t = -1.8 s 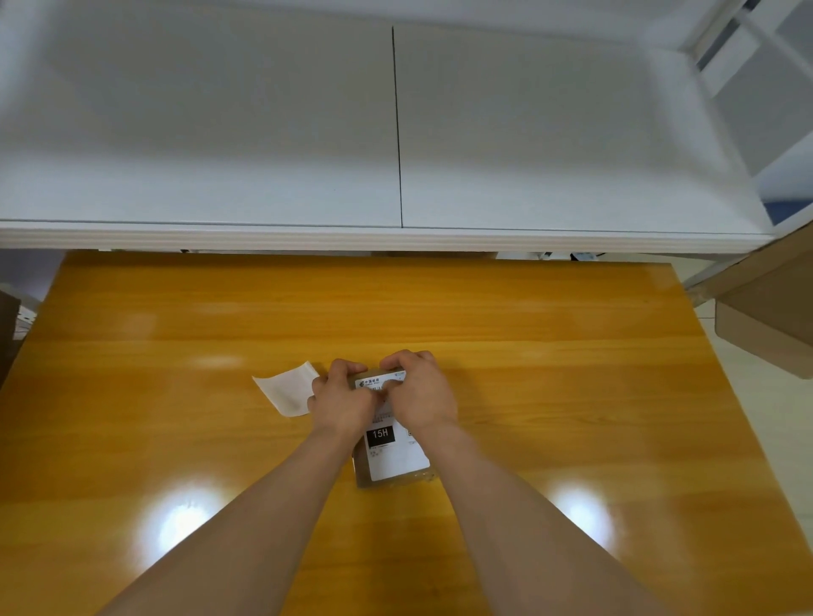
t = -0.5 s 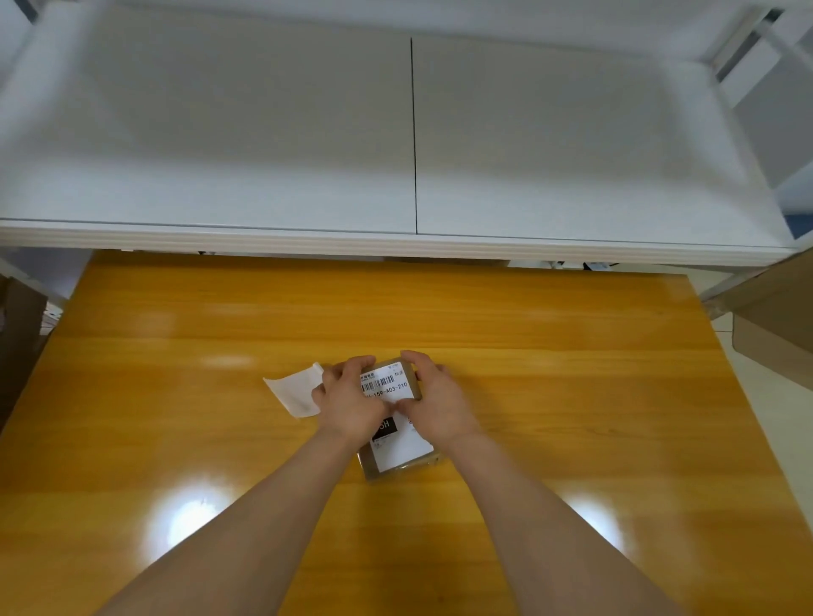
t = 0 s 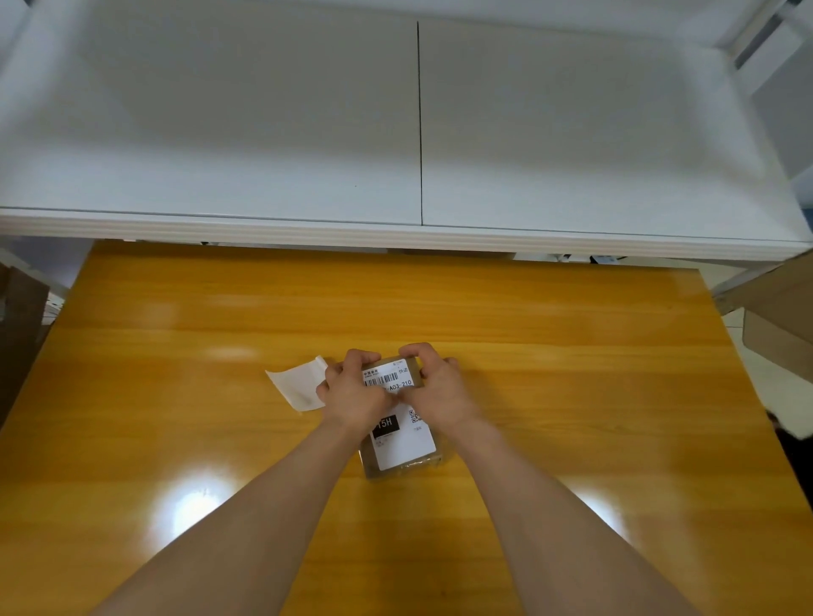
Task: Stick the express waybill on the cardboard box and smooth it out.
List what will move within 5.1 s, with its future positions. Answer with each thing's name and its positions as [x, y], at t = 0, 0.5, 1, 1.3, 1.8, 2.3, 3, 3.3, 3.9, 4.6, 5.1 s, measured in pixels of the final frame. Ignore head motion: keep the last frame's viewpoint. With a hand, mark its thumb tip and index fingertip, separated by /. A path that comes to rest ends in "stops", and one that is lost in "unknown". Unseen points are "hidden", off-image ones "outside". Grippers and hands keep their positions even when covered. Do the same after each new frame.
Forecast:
left hand: [386, 391]/[377, 355] [383, 379]/[378, 357] [385, 372]/[378, 362] [386, 370]/[378, 363] [359, 369]/[352, 373] [384, 403]/[375, 349] [380, 382]/[372, 357] [374, 375]/[369, 363] [379, 362]/[374, 360] [399, 413]/[370, 353] [397, 409]/[369, 357]
right hand: [403, 391]/[399, 350] [402, 376]/[400, 354] [404, 368]/[400, 358] [405, 366]/[400, 358] [405, 362]/[411, 339] [394, 401]/[395, 369] [397, 398]/[396, 374] [397, 395]/[396, 377] [398, 386]/[399, 378] [396, 413]/[397, 376] [400, 402]/[395, 376]

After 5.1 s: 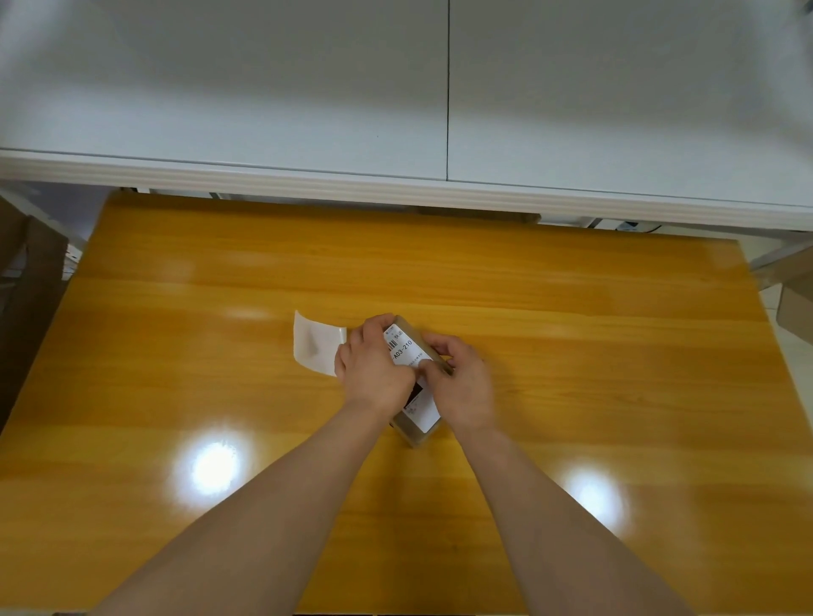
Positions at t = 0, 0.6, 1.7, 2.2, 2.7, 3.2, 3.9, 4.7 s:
small cardboard box with white waybill: [409, 380] [408, 378] [397, 366] [397, 365] [390, 359] stops
left hand: [416, 369]/[388, 316] [413, 346]/[388, 315] [418, 387]/[393, 331] [415, 390]/[399, 327] [398, 377]/[346, 339] [398, 391]/[345, 341] [413, 407]/[365, 341] [385, 410]/[363, 334]
right hand: [419, 362]/[414, 335] [420, 347]/[415, 337] [404, 379]/[420, 344] [430, 382]/[425, 344] [401, 371]/[417, 339] [408, 393]/[414, 343] [403, 390]/[422, 341] [392, 406]/[415, 343]

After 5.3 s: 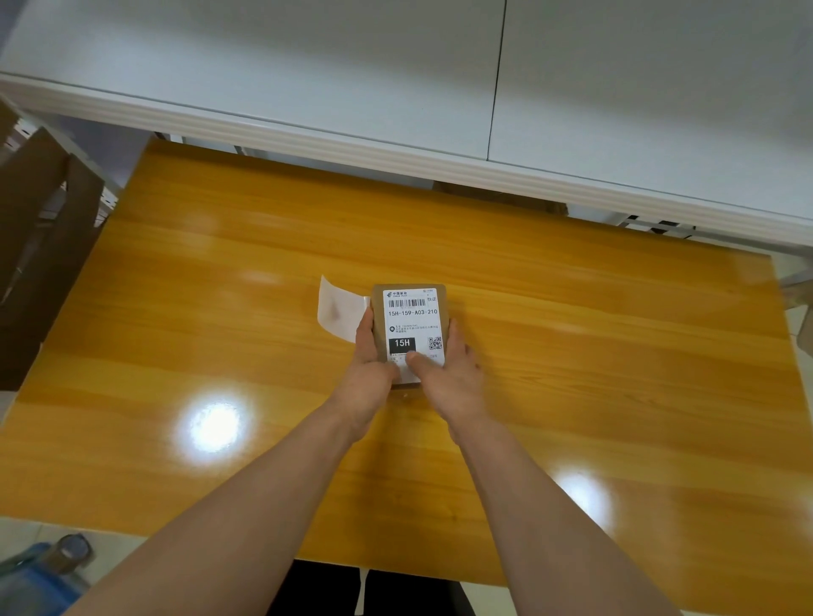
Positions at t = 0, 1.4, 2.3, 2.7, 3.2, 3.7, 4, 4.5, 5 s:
small cardboard box with white waybill: [412, 334] [439, 354] [437, 366] [438, 365] [438, 365] [432, 368] stops
left hand: [393, 377]/[380, 307] [395, 380]/[412, 306] [423, 387]/[414, 332] [417, 365]/[419, 331] [407, 351]/[420, 331] [429, 365]/[422, 329] [436, 374]/[415, 327] [434, 357]/[420, 327] [434, 345]/[422, 329]
right hand: [408, 356]/[449, 319] [405, 378]/[461, 291] [427, 374]/[426, 322] [424, 366]/[421, 325] [422, 348]/[421, 325] [441, 363]/[433, 319] [445, 379]/[436, 324] [444, 354]/[433, 323] [442, 339]/[431, 325]

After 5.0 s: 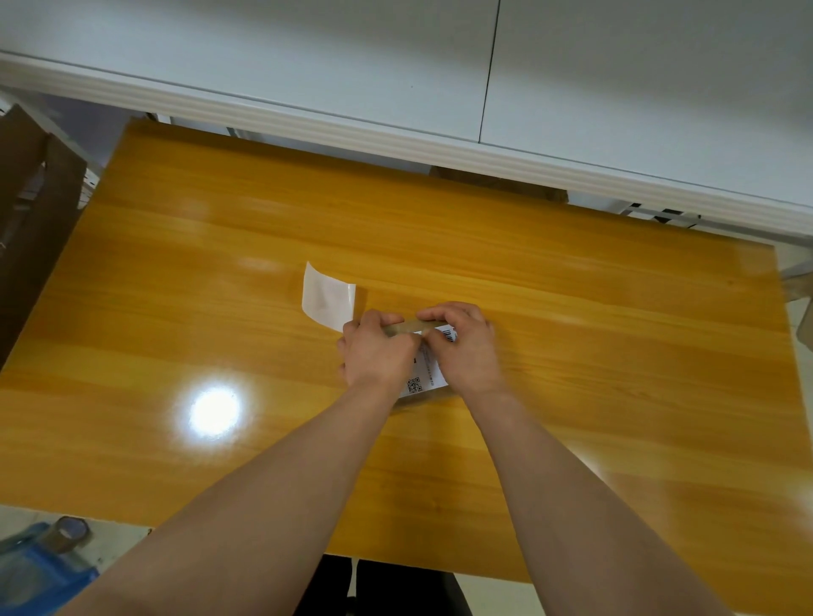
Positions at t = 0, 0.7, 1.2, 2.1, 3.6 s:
small cardboard box with white waybill: [413, 361] [410, 360] [410, 362] [408, 367] [447, 376]
left hand: [417, 336]/[406, 319] [428, 359]/[410, 308] [425, 346]/[408, 313] [408, 318]/[407, 322] [431, 323]/[421, 330]
right hand: [428, 330]/[416, 314] [435, 374]/[429, 312] [442, 345]/[428, 313] [445, 326]/[421, 318] [483, 248]/[480, 233]

